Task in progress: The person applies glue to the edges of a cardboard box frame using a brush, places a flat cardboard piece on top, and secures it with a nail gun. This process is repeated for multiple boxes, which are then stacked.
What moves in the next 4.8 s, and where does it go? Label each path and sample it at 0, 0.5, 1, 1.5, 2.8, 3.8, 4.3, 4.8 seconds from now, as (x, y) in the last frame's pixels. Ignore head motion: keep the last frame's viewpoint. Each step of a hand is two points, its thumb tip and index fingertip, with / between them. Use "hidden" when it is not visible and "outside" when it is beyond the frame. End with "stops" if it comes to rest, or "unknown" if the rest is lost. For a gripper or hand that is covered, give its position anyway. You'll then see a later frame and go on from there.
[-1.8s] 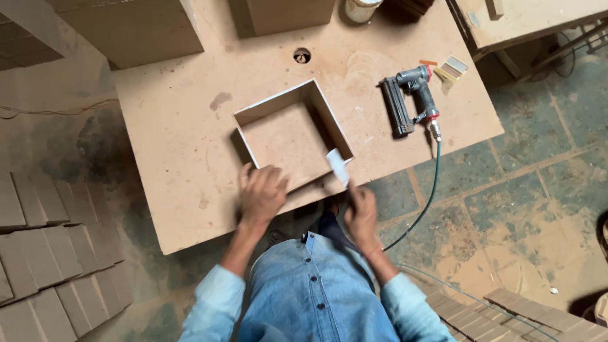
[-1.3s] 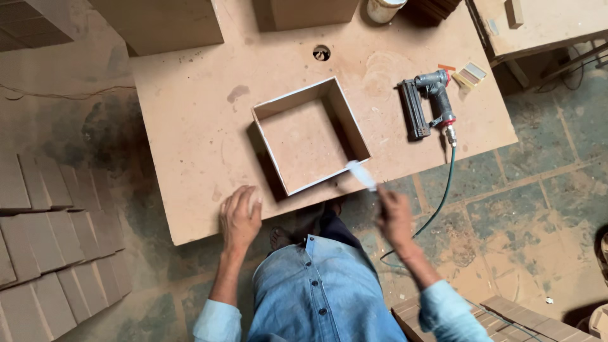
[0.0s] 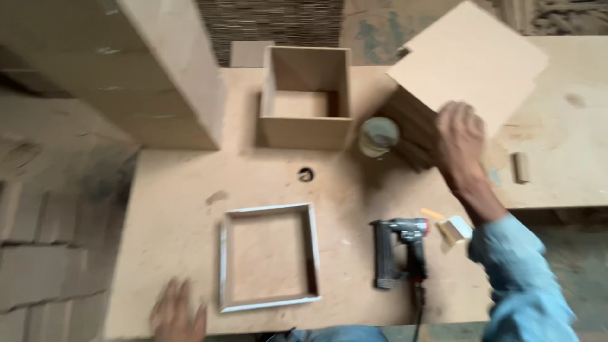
flat square cardboard panel: (465, 71) (287, 239) (268, 250) stops
gray and red pneumatic nail gun: (402, 249) (402, 249) (402, 249) (402, 249) (402, 249) (402, 249) (403, 247) (342, 332)
left hand: (200, 293)/(187, 272) (262, 318)/(222, 268) (254, 306)/(215, 269) (254, 302)/(219, 264) (243, 302)/(231, 280) (239, 302)/(228, 281) (236, 304)/(228, 283) (248, 307)/(237, 286)
right hand: (450, 124)/(454, 103) (336, 254)/(342, 245) (313, 254)/(319, 238) (307, 256)/(320, 238) (324, 295)/(327, 277) (342, 296)/(334, 272) (404, 254)/(409, 248) outside/(347, 334)

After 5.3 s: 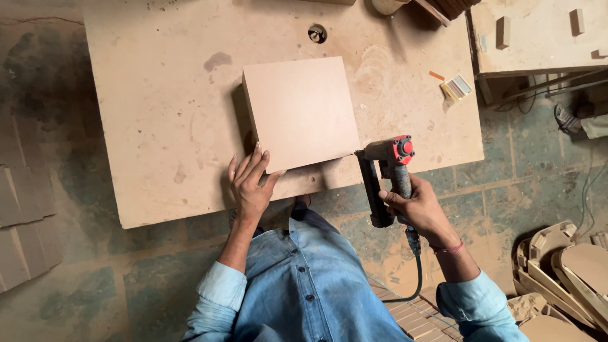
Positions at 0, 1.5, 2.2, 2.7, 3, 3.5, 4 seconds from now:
gray and red pneumatic nail gun: (388, 174) (335, 187) (311, 192) (393, 168) (433, 142) (422, 81) (388, 65)
left hand: (281, 173)/(268, 153) (270, 171)/(269, 150) (254, 182)/(269, 152) (296, 153)/(288, 132) (342, 92)/(321, 59) (345, 103)/(329, 69) (346, 102)/(330, 70)
right hand: (382, 193)/(385, 186) (334, 207)/(339, 195) (311, 213)/(312, 196) (378, 190)/(384, 178) (421, 160)/(421, 152) (420, 102)/(414, 90) (399, 82)/(384, 73)

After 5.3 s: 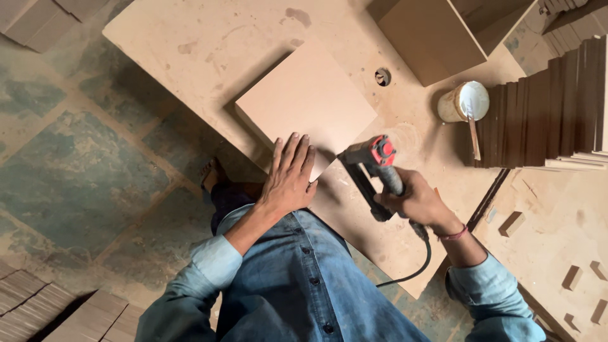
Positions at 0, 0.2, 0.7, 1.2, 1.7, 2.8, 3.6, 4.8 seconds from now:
square cardboard box frame: (304, 113) (304, 113) (304, 113) (270, 100) (307, 125) (314, 121) (314, 121) (337, 135)
flat square cardboard panel: (307, 109) (307, 109) (307, 109) (271, 98) (310, 123) (317, 119) (317, 119) (339, 133)
gray and red pneumatic nail gun: (372, 173) (360, 183) (399, 178) (414, 202) (424, 198) (394, 174) (387, 178) (382, 221)
left hand: (314, 183)/(310, 148) (311, 185)/(306, 150) (314, 179)/(306, 142) (204, 72)/(222, 52) (346, 91)/(349, 61) (334, 166)/(340, 152) (328, 173)/(333, 159) (288, 161)/(291, 132)
right hand: (379, 199)/(377, 185) (368, 209)/(366, 198) (396, 202)/(398, 190) (400, 215)/(404, 212) (409, 215)/(415, 214) (395, 200)/(391, 181) (387, 203)/(384, 185) (367, 242)/(375, 239)

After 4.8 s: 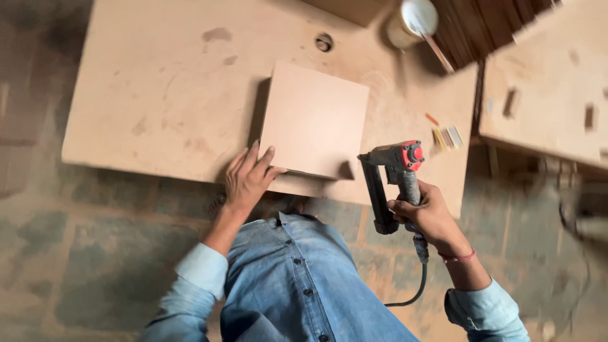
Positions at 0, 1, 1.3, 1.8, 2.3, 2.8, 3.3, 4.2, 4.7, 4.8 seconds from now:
square cardboard box frame: (313, 123) (308, 125) (308, 125) (308, 125) (308, 125) (314, 128) (309, 126) (304, 102) stops
glue brush with wooden handle: (434, 48) (434, 48) (434, 48) (434, 48) (434, 48) (434, 48) (434, 48) (430, 29) (448, 18) (435, 37)
flat square cardboard panel: (313, 120) (314, 124) (314, 124) (314, 124) (314, 124) (315, 126) (309, 124) (298, 105) stops
gray and red pneumatic nail gun: (392, 181) (336, 201) (330, 201) (292, 192) (330, 194) (405, 166) (401, 157) stops
left hand: (284, 169)/(271, 143) (268, 170)/(271, 156) (266, 168)/(273, 158) (246, 184)/(274, 159) (246, 183)/(272, 159) (267, 132)/(256, 106) (294, 68)/(265, 61) (250, 137)/(244, 117) (245, 134)/(242, 112) (245, 133)/(242, 111)
right hand: (389, 203)/(395, 196) (330, 225)/(337, 216) (326, 224)/(332, 216) (289, 218)/(295, 203) (323, 214)/(332, 211) (411, 168)/(406, 166) (348, 92)/(355, 101) (432, 57)/(443, 30) (452, 34)/(456, 30) (440, 54)/(441, 58)

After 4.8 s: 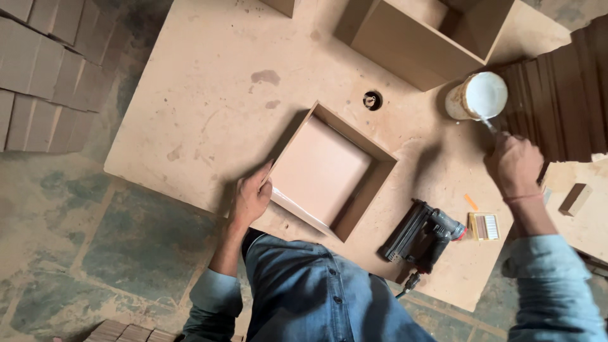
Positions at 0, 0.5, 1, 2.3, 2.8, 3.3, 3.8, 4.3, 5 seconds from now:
square cardboard box frame: (330, 171) (327, 170) (327, 170) (332, 185) (331, 177) (305, 190) (317, 182) (326, 187) (325, 185)
glue brush with wooden handle: (496, 134) (490, 155) (412, 167) (315, 261) (315, 265) (300, 265) (331, 273) (344, 250) (418, 262)
flat square cardboard panel: (323, 172) (323, 172) (324, 176) (325, 186) (324, 178) (297, 189) (311, 182) (318, 184) (318, 182)
left hand: (268, 181)/(271, 158) (263, 175)/(265, 155) (262, 171)/(266, 151) (253, 180)/(255, 160) (281, 197)/(288, 176) (271, 198)/(270, 193) (265, 188)/(279, 181) (282, 221)/(285, 204) (244, 190)/(246, 172)
right hand: (500, 144)/(500, 146) (488, 161)/(482, 155) (412, 177)/(410, 160) (325, 284)/(330, 270) (309, 279)/(320, 269) (299, 282)/(308, 269) (319, 285)/(334, 276) (334, 264)/(349, 254) (408, 281)/(424, 270)

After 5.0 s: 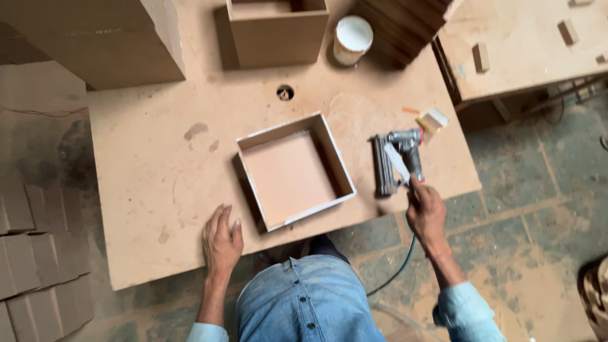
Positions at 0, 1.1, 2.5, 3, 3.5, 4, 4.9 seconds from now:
glue brush with wooden handle: (405, 175) (386, 51) stops
flat square cardboard panel: hidden outside (295, 167) stops
gray and red pneumatic nail gun: (398, 160) (398, 160) (398, 160) (398, 160) (398, 157) (408, 178) (378, 215)
left hand: (237, 222)/(229, 207) (236, 203)/(224, 193) (290, 222)/(256, 200) (284, 223)/(261, 207) (279, 225)/(261, 209) (285, 226)/(265, 209) (289, 224)/(271, 207)
right hand: (409, 195)/(412, 175) (435, 10)/outside (345, 172)/(351, 151) (354, 194)/(353, 181) (405, 163)/(423, 150) (405, 192)/(403, 182) (377, 236)/(386, 233)

